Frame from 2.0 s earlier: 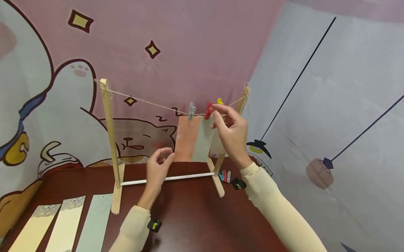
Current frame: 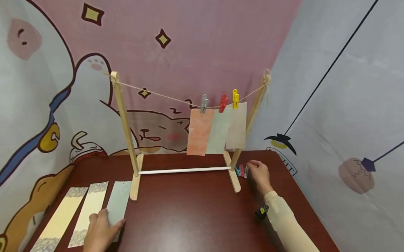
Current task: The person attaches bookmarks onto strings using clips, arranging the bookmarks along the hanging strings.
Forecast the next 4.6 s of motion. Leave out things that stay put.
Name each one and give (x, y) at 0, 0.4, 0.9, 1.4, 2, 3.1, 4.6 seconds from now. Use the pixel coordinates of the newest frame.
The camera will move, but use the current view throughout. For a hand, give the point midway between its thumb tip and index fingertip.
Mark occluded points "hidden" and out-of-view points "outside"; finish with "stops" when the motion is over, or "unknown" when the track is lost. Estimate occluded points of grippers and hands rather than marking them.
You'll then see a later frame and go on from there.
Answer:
gray-green bookmark: (117, 209) (117, 208) (115, 212) (112, 216) (117, 197) (153, 163) (174, 141)
gray clip: (246, 171) (246, 171) (249, 174) (251, 176) (249, 165) (233, 143) (198, 110)
right hand: (254, 163) (252, 166) (253, 171) (256, 171) (255, 161) (244, 138) (211, 105)

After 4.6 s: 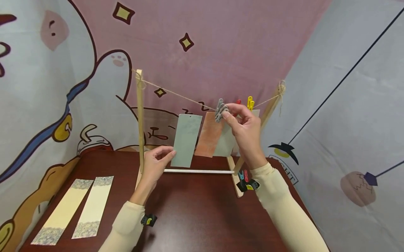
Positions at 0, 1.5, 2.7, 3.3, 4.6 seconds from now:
gray-green bookmark: (186, 141) (193, 134) (194, 133) (191, 132) (191, 132)
gray clip: (220, 113) (204, 104) (201, 104) stops
left hand: (179, 151) (186, 144) (188, 144) (179, 155) (143, 185)
right hand: (229, 109) (209, 97) (210, 99) (232, 117) (251, 153)

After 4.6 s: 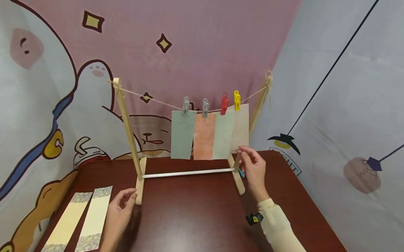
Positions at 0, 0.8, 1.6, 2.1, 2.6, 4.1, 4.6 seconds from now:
cream bookmark with patterned ends: (95, 218) (95, 218) (96, 215) (98, 220) (106, 215) (148, 181) (150, 168)
red clip: hidden (246, 172) (246, 171) (249, 171) (247, 172) (229, 150) (217, 145)
left hand: (139, 193) (111, 212) (94, 229) (91, 235) (98, 228) (139, 193) (143, 181)
right hand: (246, 150) (252, 162) (252, 169) (254, 171) (255, 166) (236, 146) (224, 141)

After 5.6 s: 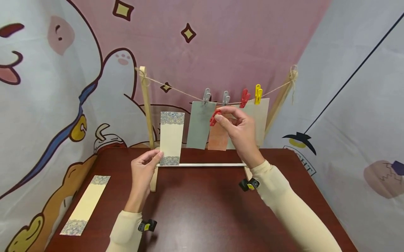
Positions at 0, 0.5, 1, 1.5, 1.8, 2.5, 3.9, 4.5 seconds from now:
cream bookmark with patterned ends: (170, 139) (177, 133) (180, 128) (184, 126) stops
red clip: (215, 118) (206, 103) (198, 92) (194, 91) (193, 93) (190, 95) stops
left hand: (165, 152) (171, 145) (172, 141) (175, 139) (176, 138) (176, 138) (156, 165) (139, 176)
right hand: (221, 113) (211, 97) (201, 85) (195, 86) (192, 86) (192, 90) (241, 125) (255, 143)

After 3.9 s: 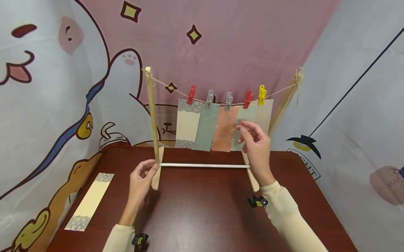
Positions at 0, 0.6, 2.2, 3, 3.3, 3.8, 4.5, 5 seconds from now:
pale yellow bookmark with patterned ends: (90, 202) (90, 202) (97, 194) (96, 200) (95, 202) (97, 204) (116, 184) (126, 172)
blue clip: hidden (256, 171) (256, 171) (260, 171) (265, 172) (261, 171) (252, 161) (246, 152)
left hand: (159, 164) (143, 175) (95, 201) (95, 211) (91, 210) (90, 208) (111, 191) (121, 179)
right hand: (245, 125) (259, 144) (263, 164) (265, 172) (270, 171) (268, 167) (260, 157) (256, 148)

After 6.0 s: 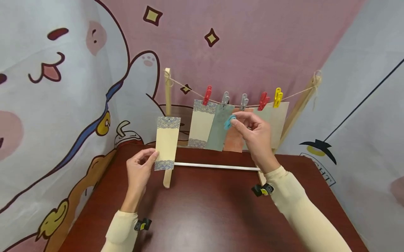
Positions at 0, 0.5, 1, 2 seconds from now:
pale yellow bookmark with patterned ends: (167, 143) (172, 133) (177, 126) (180, 122)
blue clip: (230, 122) (214, 106) (201, 89) (187, 87)
left hand: (161, 151) (167, 142) (171, 135) (174, 129)
right hand: (237, 118) (222, 101) (208, 83) (193, 80)

